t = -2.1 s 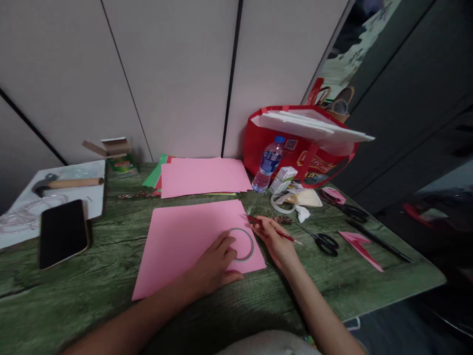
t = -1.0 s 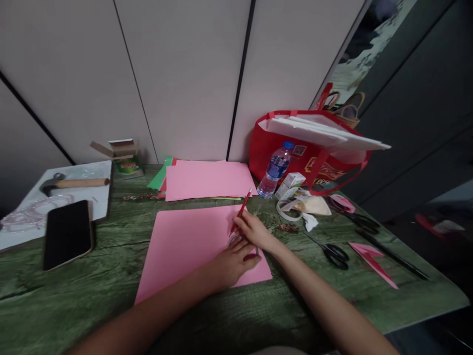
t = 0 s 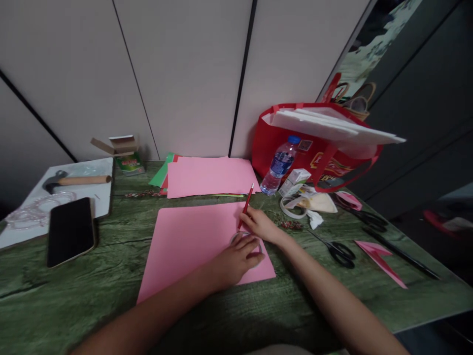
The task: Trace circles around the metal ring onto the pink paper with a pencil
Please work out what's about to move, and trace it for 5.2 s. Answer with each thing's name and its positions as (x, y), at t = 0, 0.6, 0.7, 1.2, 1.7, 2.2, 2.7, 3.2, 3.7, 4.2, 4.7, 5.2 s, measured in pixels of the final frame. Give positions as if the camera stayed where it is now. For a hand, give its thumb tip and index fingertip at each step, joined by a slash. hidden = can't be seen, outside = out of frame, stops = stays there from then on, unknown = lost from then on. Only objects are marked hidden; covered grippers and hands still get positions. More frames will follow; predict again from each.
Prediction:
red pencil: (245, 208) (270, 211) (270, 214) (279, 224) (300, 259) (308, 277) (299, 292) (285, 308) (251, 299) (312, 288) (229, 220) (219, 222)
right hand: (239, 214)/(242, 221) (261, 216)/(260, 222) (262, 215)/(260, 220) (268, 227)/(265, 231) (281, 253)/(277, 254) (288, 266)/(280, 261) (280, 275)/(276, 276) (267, 291)/(263, 296) (242, 280)/(238, 282) (287, 277)/(280, 277) (224, 229)/(220, 223) (221, 230)/(215, 231)

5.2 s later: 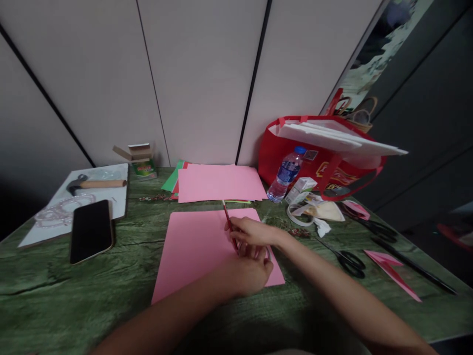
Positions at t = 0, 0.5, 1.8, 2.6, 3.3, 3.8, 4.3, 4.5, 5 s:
metal ring: (253, 253) (254, 251) (218, 259) (220, 258) (218, 257) (218, 257) (220, 257) (219, 256) (220, 262)
red pencil: (230, 225) (259, 210) (256, 215) (257, 214) (229, 209) (205, 219) (219, 215) (233, 216) (261, 230)
left hand: (260, 270)/(267, 262) (258, 271)/(267, 265) (206, 280)/(214, 281) (210, 282)/(216, 280) (224, 276)/(238, 273) (223, 276)/(237, 271) (224, 274)/(236, 274) (226, 275)/(234, 276) (229, 281)/(239, 280)
right hand: (231, 233)/(226, 233) (251, 214)/(252, 214) (250, 215)/(256, 219) (250, 214)/(256, 217) (221, 209)/(228, 210) (200, 226)/(202, 225) (213, 221)/(218, 220) (224, 220)/(230, 221) (253, 230)/(251, 234)

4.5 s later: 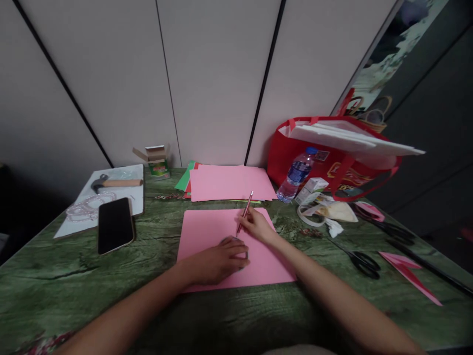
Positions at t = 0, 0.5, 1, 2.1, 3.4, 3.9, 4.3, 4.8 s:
red pencil: (245, 214) (274, 227) (272, 238) (265, 305) (280, 306) (224, 300) (226, 309) (266, 231)
left hand: (241, 268)/(248, 270) (244, 273)/(253, 273) (233, 265)/(243, 269) (234, 266)/(244, 268) (232, 267)/(247, 263) (231, 261)/(248, 256) (234, 267)/(246, 257) (234, 268)/(246, 260)
right hand: (237, 217)/(242, 218) (266, 226)/(263, 230) (264, 235)/(257, 242) (257, 304)/(245, 299) (268, 301)/(257, 297) (225, 290)/(217, 281) (226, 301)/(221, 294) (265, 225)/(262, 233)

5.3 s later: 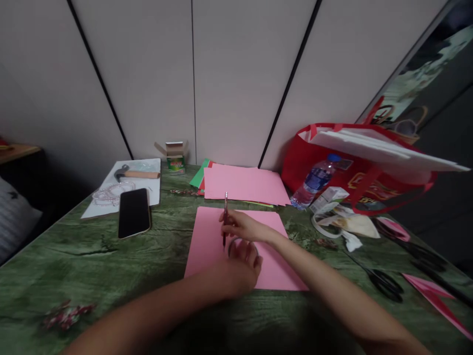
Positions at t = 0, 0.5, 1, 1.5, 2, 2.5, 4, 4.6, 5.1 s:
metal ring: (242, 253) (245, 254) (249, 256) (210, 254) (209, 254) stops
red pencil: (225, 221) (226, 222) (247, 209) (249, 207) (250, 208) (248, 208) (201, 216) (240, 223) (248, 245)
left hand: (245, 271)/(259, 260) (248, 275)/(260, 261) (254, 278)/(261, 255) (212, 275)/(215, 230) (210, 279)/(198, 222) (207, 278)/(189, 220) (214, 270)/(226, 264) (208, 269)/(224, 275) (197, 265)/(216, 263)
right hand: (223, 229)/(220, 223) (225, 229)/(221, 224) (243, 207)/(245, 207) (246, 208)/(249, 208) (245, 208)/(248, 208) (245, 209)/(247, 208) (195, 221)/(199, 220) (232, 227)/(236, 226) (238, 243)/(234, 244)

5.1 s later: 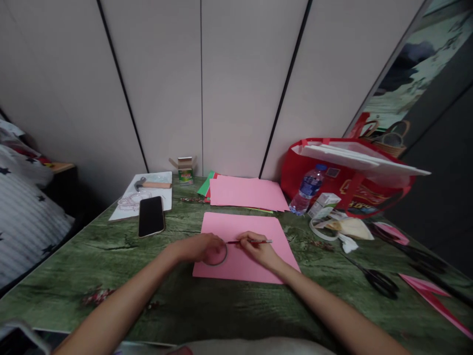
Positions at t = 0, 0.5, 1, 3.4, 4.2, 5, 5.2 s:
red pencil: (249, 242) (252, 275) (247, 286) (216, 213) (284, 231) (295, 230) (295, 231)
right hand: (240, 239)/(237, 241) (245, 270)/(240, 267) (240, 282)/(232, 283) (213, 217)/(215, 217) (282, 236)/(279, 233) (287, 230)/(289, 232) (296, 231)/(291, 230)

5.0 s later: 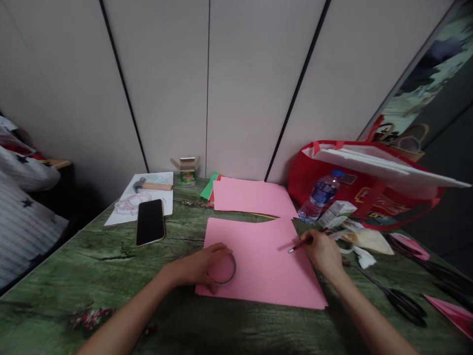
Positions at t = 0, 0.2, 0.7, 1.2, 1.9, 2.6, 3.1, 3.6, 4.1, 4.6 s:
metal ring: (221, 267) (223, 263) (206, 222) (209, 224) (228, 233) (229, 231) (230, 230) (230, 231) (230, 232) hidden
red pencil: (307, 241) (309, 242) (290, 174) (264, 197) (269, 226) (241, 230) (245, 229) (263, 217) (260, 217) (217, 204)
pink paper sheet: (256, 259) (259, 259) (256, 187) (251, 192) stops
left hand: (218, 292)/(233, 252) (220, 287)/(233, 242) (212, 233)/(197, 203) (217, 233)/(199, 207) (227, 252)/(225, 213) (227, 209)/(228, 202) (231, 248)/(237, 246) (225, 244)/(240, 233) (226, 245)/(241, 234) (230, 246)/(242, 234)
right hand: (299, 240)/(301, 243) (309, 242)/(304, 241) (292, 175)/(288, 173) (264, 198)/(261, 195) (262, 233)/(260, 224) (229, 250)/(235, 230) (235, 244)/(240, 229) (254, 214)/(251, 216) (250, 213)/(248, 212) (214, 210)/(214, 208)

